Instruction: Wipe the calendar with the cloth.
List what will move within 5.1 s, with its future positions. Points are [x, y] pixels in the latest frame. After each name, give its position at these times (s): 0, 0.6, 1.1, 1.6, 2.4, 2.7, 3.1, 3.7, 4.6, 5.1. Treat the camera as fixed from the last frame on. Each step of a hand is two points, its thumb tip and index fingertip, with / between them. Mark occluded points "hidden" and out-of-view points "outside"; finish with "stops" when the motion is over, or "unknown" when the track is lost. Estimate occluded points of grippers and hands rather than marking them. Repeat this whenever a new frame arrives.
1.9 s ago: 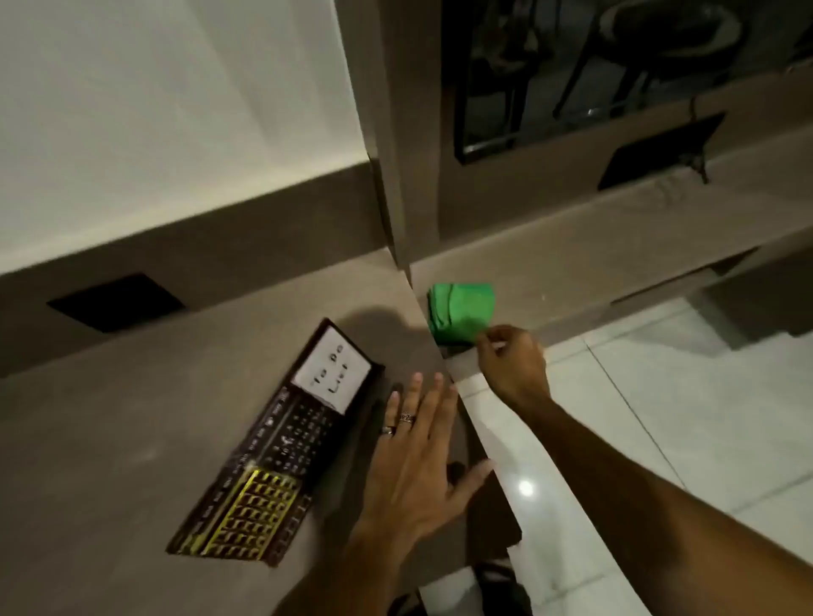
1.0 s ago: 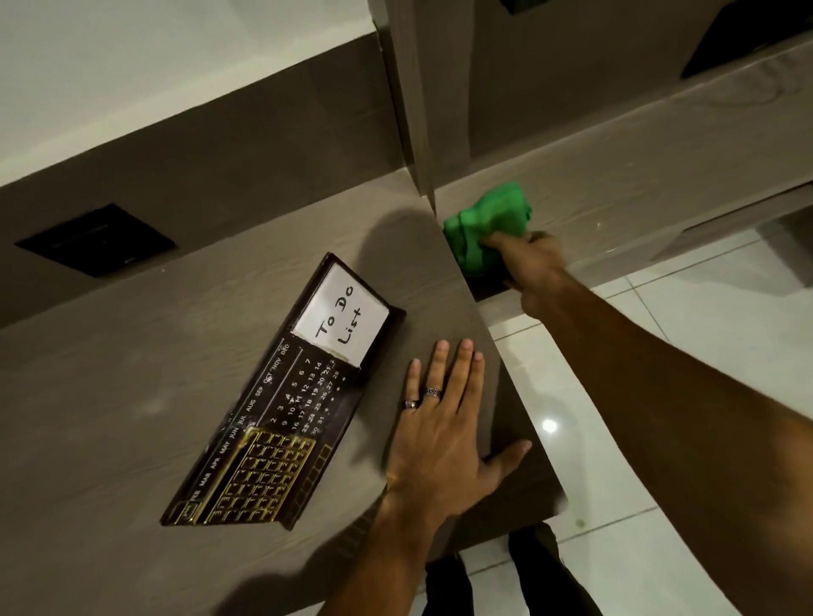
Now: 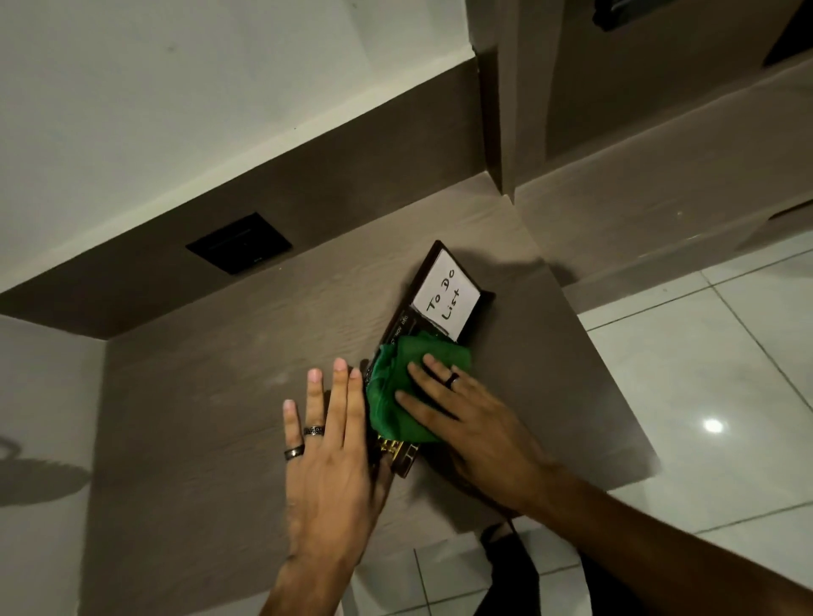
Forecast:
green cloth: [414, 387] [408, 397] [423, 350] [493, 293] [426, 425] [493, 309] [477, 339] [417, 500] [358, 404] [359, 384]
left hand: [392, 460]/[349, 372] [396, 454]/[351, 369] [391, 459]/[350, 368] [396, 453]/[349, 366] [397, 459]/[350, 365] [397, 456]/[350, 363] [397, 456]/[349, 363] [397, 450]/[352, 361] [366, 454]/[340, 387] [372, 442]/[331, 375]
right hand: [444, 435]/[399, 386] [447, 436]/[393, 404] [470, 389]/[419, 347] [518, 305]/[487, 289] [444, 441]/[423, 415] [498, 327]/[481, 306] [506, 335]/[471, 322] [433, 503]/[402, 482] [393, 443]/[349, 427] [401, 418]/[352, 397]

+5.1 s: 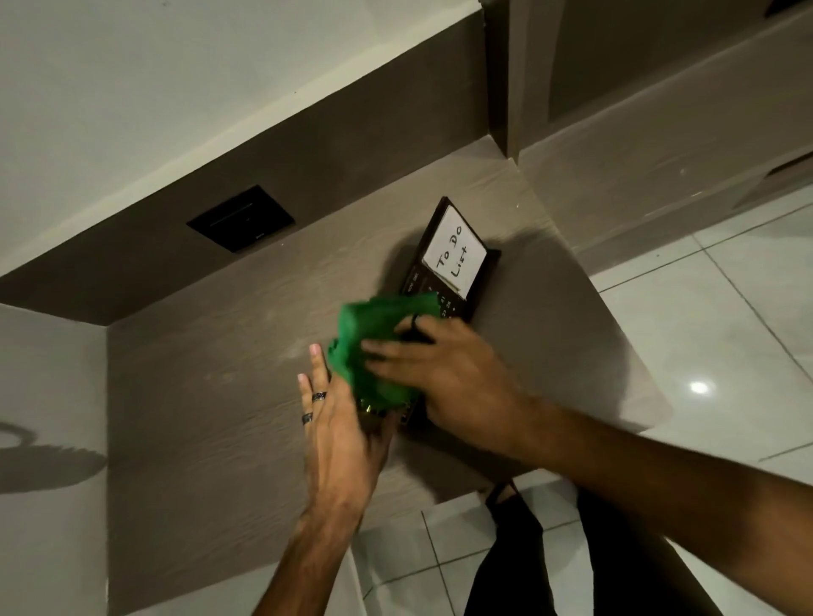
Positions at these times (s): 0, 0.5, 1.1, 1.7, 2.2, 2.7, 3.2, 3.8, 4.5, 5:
green cloth: [381, 348] [440, 347] [427, 342] [417, 267] [473, 185] [480, 256] [427, 440] [447, 398] [473, 284] [459, 328]
left hand: [394, 407]/[350, 343] [402, 407]/[357, 339] [407, 402]/[356, 338] [405, 406]/[355, 336] [405, 404]/[350, 335] [414, 398]/[355, 334] stops
right hand: [425, 379]/[375, 361] [492, 377]/[440, 357] [472, 375]/[424, 348] [463, 294]/[427, 282] [515, 222]/[470, 189] [514, 280]/[483, 265] [439, 462]/[415, 452] [465, 395]/[443, 380] [497, 287]/[473, 262] [480, 323]/[449, 293]

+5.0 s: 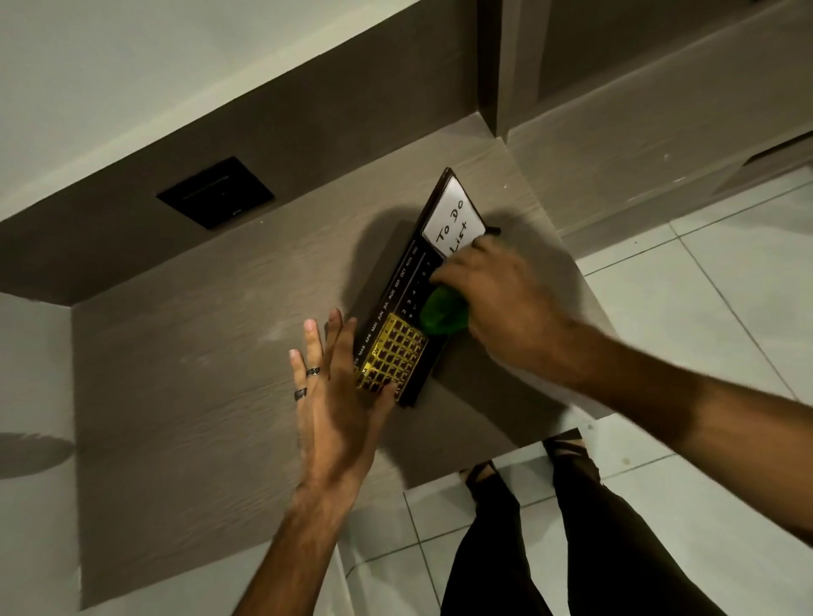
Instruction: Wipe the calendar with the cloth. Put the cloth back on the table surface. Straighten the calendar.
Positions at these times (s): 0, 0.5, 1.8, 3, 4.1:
green cloth: [446, 309] [480, 255] [551, 218] [566, 176] [566, 176]
brown desk calendar with to-do note: [418, 291] [419, 291] [442, 279] [412, 294] [316, 262]
left hand: [397, 385]/[346, 310] [396, 386]/[348, 305] [471, 331]/[400, 264] [482, 364]/[458, 276] [286, 330]/[256, 251]
right hand: [467, 304]/[436, 273] [500, 282]/[475, 257] [581, 220]/[559, 180] [479, 275]/[481, 204] [421, 274]/[427, 244]

